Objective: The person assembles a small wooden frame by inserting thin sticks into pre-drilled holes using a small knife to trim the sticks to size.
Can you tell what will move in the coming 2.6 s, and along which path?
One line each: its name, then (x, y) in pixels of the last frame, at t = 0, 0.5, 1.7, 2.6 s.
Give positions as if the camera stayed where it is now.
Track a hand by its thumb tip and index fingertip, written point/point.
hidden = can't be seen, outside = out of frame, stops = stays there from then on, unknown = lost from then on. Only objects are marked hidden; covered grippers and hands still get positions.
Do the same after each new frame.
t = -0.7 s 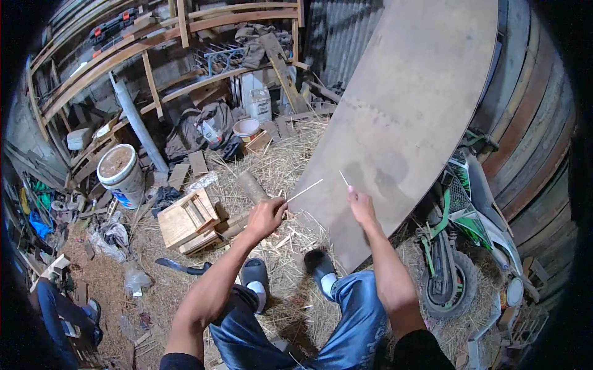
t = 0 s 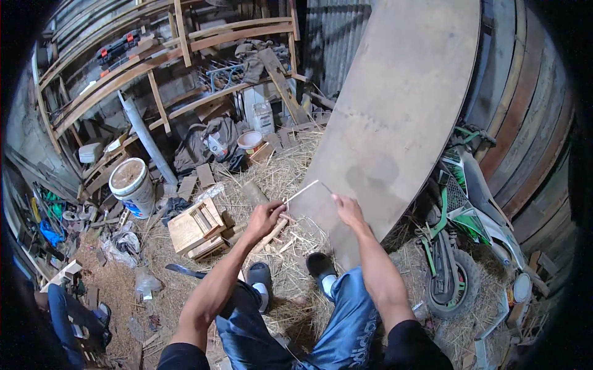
thin wooden stick: (300, 192) (275, 173) (293, 182) (299, 186)
small knife with pink handle: (330, 191) (298, 175) (310, 195) (326, 177)
left hand: (283, 206)/(282, 204) (267, 199)/(270, 199) (274, 202)/(276, 205) (281, 205)/(281, 205)
right hand: (337, 191)/(338, 197) (302, 177)/(301, 177) (312, 192)/(312, 192) (326, 182)/(325, 185)

